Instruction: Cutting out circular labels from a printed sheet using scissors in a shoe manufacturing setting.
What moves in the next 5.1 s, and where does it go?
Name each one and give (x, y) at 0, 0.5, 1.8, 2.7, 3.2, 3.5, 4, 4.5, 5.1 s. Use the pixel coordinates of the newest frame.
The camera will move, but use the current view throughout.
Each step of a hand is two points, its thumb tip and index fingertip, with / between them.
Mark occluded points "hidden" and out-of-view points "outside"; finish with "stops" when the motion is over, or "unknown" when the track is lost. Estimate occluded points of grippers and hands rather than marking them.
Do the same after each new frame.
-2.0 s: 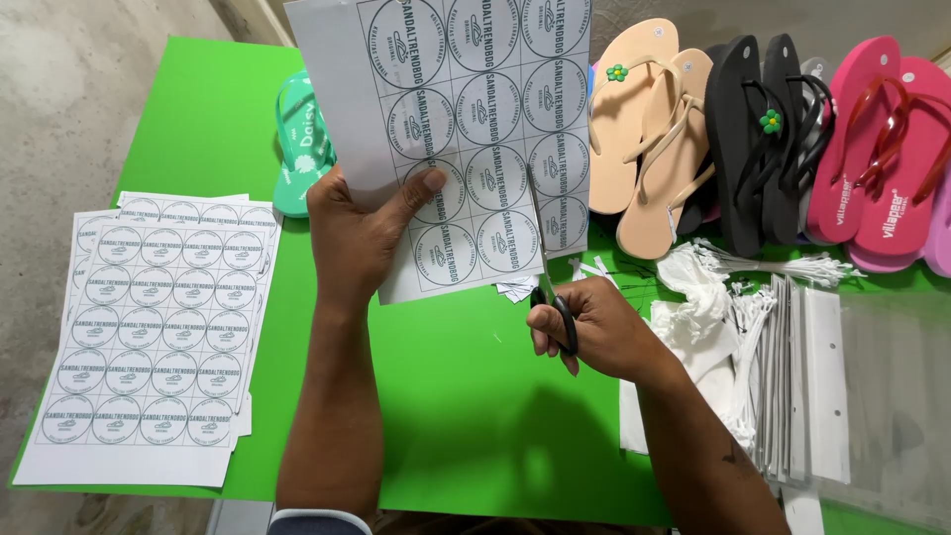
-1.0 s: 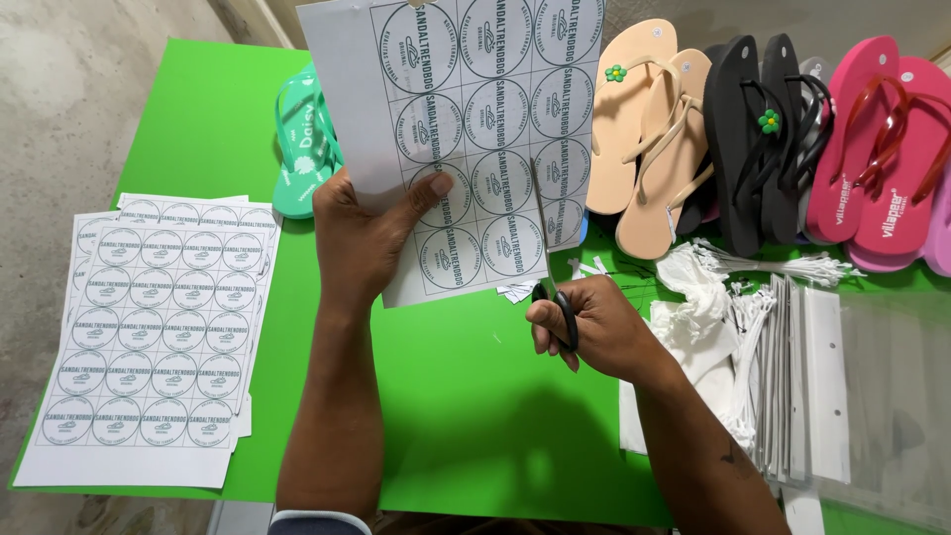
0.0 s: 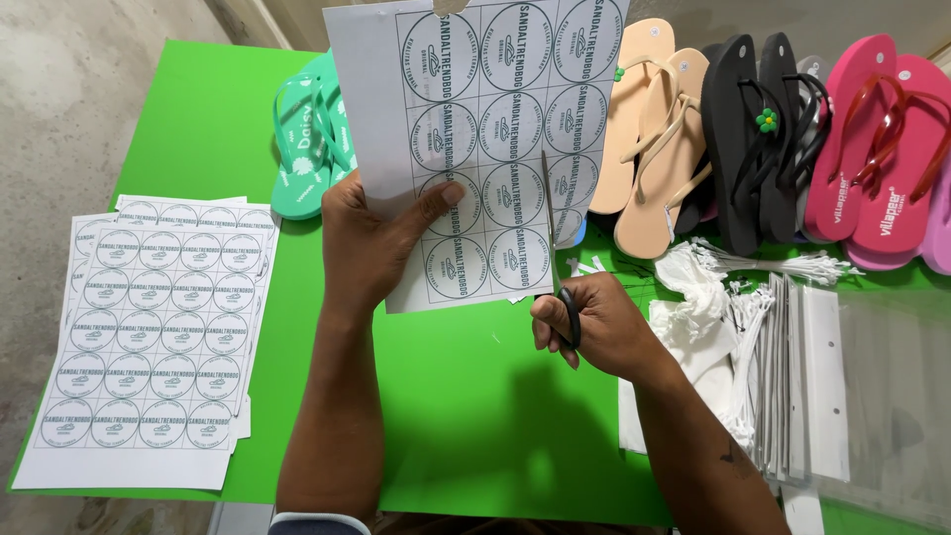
black-handled scissors: (556, 276) (567, 274) (575, 267) (570, 262) (559, 273) (563, 271) stops
printed label sheet: (475, 152) (491, 157) (505, 168) (496, 166) (468, 200) (475, 206) (479, 208) (477, 210) (486, 217)
left hand: (467, 183)/(440, 183) (484, 190)/(457, 191) (490, 204)/(469, 190) (485, 201)/(461, 188) (468, 193)/(437, 181) (471, 199)/(443, 184) (472, 203)/(444, 192) (472, 202)/(445, 190) (482, 205)/(451, 193)
right hand: (528, 300)/(542, 341) (538, 295)/(551, 336) (549, 292)/(558, 327) (546, 290)/(556, 328) (533, 306)/(559, 330) (537, 313)/(561, 338) stops

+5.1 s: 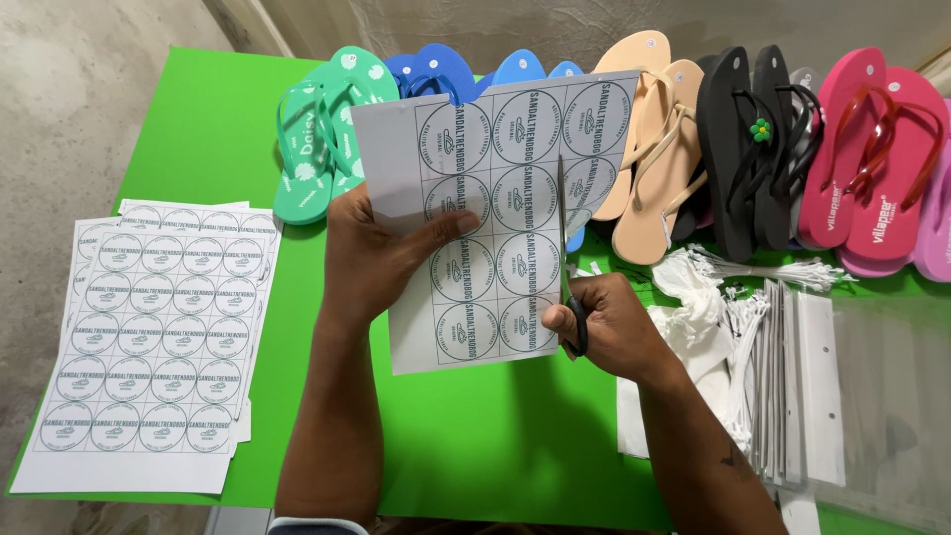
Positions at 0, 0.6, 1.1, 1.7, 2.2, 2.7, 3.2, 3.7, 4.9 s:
black-handled scissors: (565, 273) (563, 271) (568, 270) (569, 268) (575, 266) (575, 263) (577, 262) (581, 260) (588, 253)
printed label sheet: (487, 223) (486, 221) (493, 228) (494, 228) (502, 238) (502, 237) (501, 241) (506, 246) (510, 254)
left hand: (484, 211)/(453, 199) (484, 212)/(454, 198) (492, 221)/(461, 207) (492, 220)/(461, 207) (501, 228)/(477, 212) (499, 228)/(477, 211) (500, 234)/(478, 219) (502, 235)/(480, 221) (509, 243)/(485, 228)
right hand: (538, 310)/(562, 342) (539, 304)/(565, 340) (542, 308)/(565, 336) (544, 305)/(566, 335) (547, 303)/(568, 335) (544, 302)/(569, 334) (546, 298)/(568, 330) (554, 297)/(572, 329) (559, 292)/(575, 326)

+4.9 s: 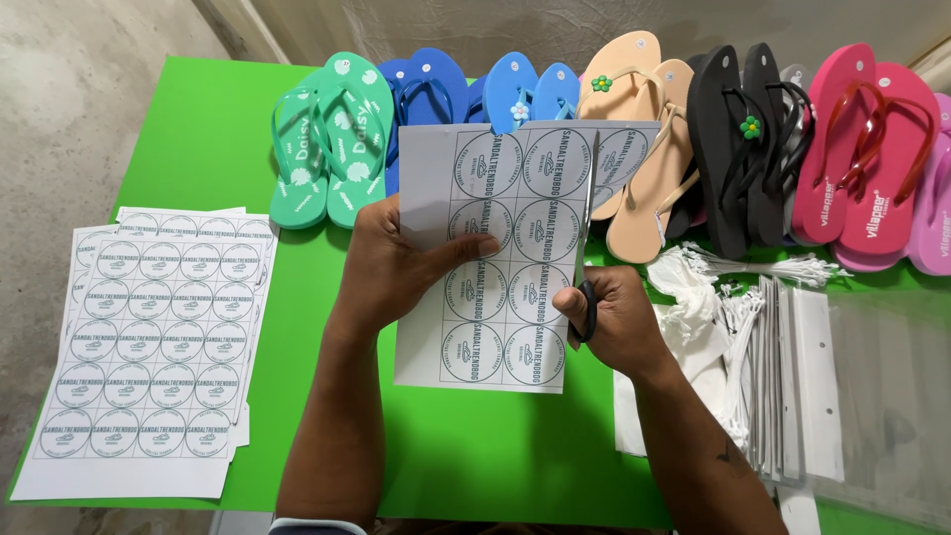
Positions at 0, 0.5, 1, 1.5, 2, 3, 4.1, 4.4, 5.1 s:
black-handled scissors: (581, 253) (589, 252) (588, 246) (685, 217) (686, 281) (646, 290) (705, 328) (692, 238) (739, 217)
printed label sheet: (502, 254) (500, 264) (497, 258) (358, 241) (366, 263) stops
strip of printed labels: hidden hidden hidden (543, 215) (543, 215) (499, 183) (493, 191) (518, 202) (498, 193)
left hand: (501, 244)/(477, 229) (504, 252)/(480, 238) (505, 250)/(479, 239) (355, 212)/(331, 219) (368, 201)/(312, 159) (518, 201)/(505, 210) (529, 207)/(521, 204) (558, 225)/(547, 222) (491, 203)/(506, 212)
right hand: (553, 292)/(571, 326) (557, 288)/(570, 321) (559, 280)/(570, 319) (664, 237)/(618, 287) (677, 282)/(615, 277) (612, 290)/(589, 285) (618, 287)/(637, 278) (583, 239)/(618, 223) (624, 221)/(663, 203)

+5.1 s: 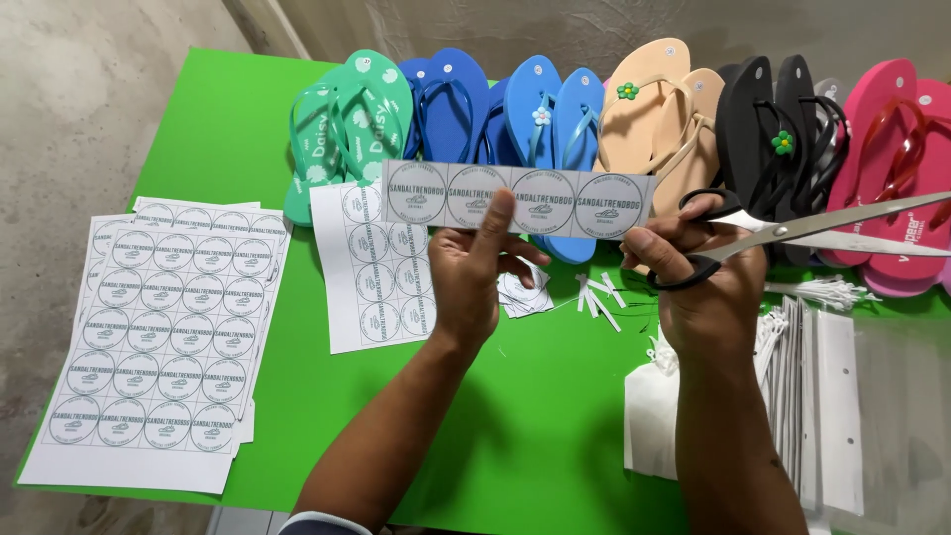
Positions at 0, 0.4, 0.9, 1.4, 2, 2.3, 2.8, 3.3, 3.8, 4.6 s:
black-handled scissors: (765, 235) (736, 233) (572, 266) (564, 273) stops
strip of printed labels: (514, 199) (491, 227) (442, 203) (452, 204) (453, 206) (453, 206) (452, 207) stops
left hand: (506, 209)/(521, 219) (577, 242)/(568, 242) (509, 202)/(493, 170) (521, 204)/(522, 187) (526, 206)/(521, 180) (526, 206)/(519, 179) (526, 207)/(521, 184) (523, 205)/(516, 180) stops
right hand: (643, 233)/(685, 216) (612, 246)/(657, 221) (550, 303)/(544, 318) (543, 311)/(556, 335) (541, 313)/(557, 338) (541, 310)/(557, 338) (540, 312)/(557, 341) stops

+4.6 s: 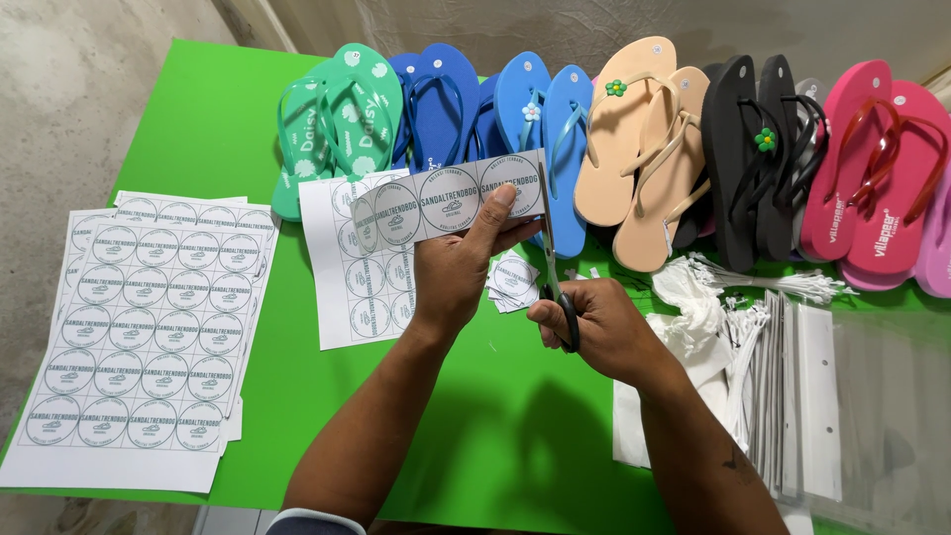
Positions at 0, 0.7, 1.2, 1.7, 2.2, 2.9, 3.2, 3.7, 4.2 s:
black-handled scissors: (551, 265) (549, 268) (549, 268) (553, 267) (554, 267) (710, 246) (724, 247) (689, 227) (529, 283)
strip of printed labels: (437, 199) (434, 205) (439, 206) (444, 206) (445, 207) (467, 218) (500, 219) (464, 202) (436, 191)
left hand: (510, 203)/(503, 180) (516, 200)/(509, 178) (520, 201)/(508, 174) (524, 205)/(510, 173) (528, 204)/(513, 171) (551, 221)/(528, 184) (551, 223)/(533, 190) (504, 200)/(489, 176) (474, 185)/(456, 163)
right hand: (528, 301)/(546, 341) (526, 305)/(543, 339) (528, 307)/(545, 338) (530, 304)/(545, 336) (525, 300)/(543, 336) (608, 244)/(623, 234) (606, 246)/(640, 232) (650, 243)/(601, 235) (510, 329)/(516, 335)

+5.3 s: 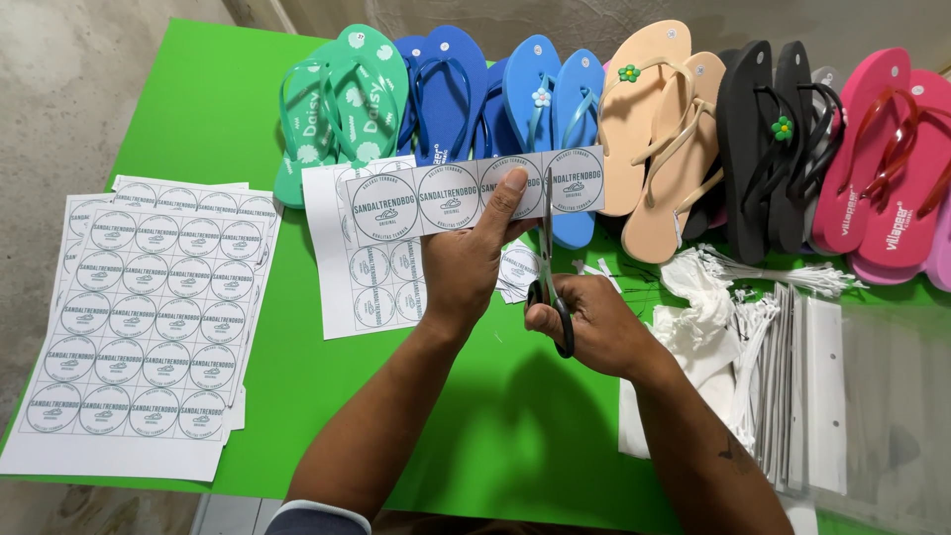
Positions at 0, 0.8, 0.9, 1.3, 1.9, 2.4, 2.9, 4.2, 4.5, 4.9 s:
black-handled scissors: (545, 265) (546, 263) (546, 263) (545, 261) (544, 258) (544, 257) (547, 257) (527, 293) (708, 212) (751, 225)
strip of printed labels: (477, 193) (478, 193) (476, 193) (475, 194) (473, 193) (474, 193) (476, 197) (416, 175) (439, 177) (471, 190)
single square label: hidden hidden hidden hidden hidden hidden hidden (511, 159) (552, 185) (598, 217)
left hand: (522, 183)/(505, 164) (523, 184)/(505, 161) (525, 182)/(504, 160) (520, 181)/(503, 157) (518, 180)/(503, 161) (518, 178)/(503, 159) (531, 184)/(515, 165) (482, 169)/(440, 137) (524, 197)/(490, 156) (562, 227)/(541, 192)
right hand: (522, 306)/(550, 330) (523, 305)/(546, 329) (524, 304)/(545, 328) (523, 303)/(539, 330) (519, 303)/(537, 332) (517, 301)/(535, 332) (520, 302)/(537, 327) (519, 338)/(557, 353) (613, 232)/(618, 231) (628, 222)/(668, 211)

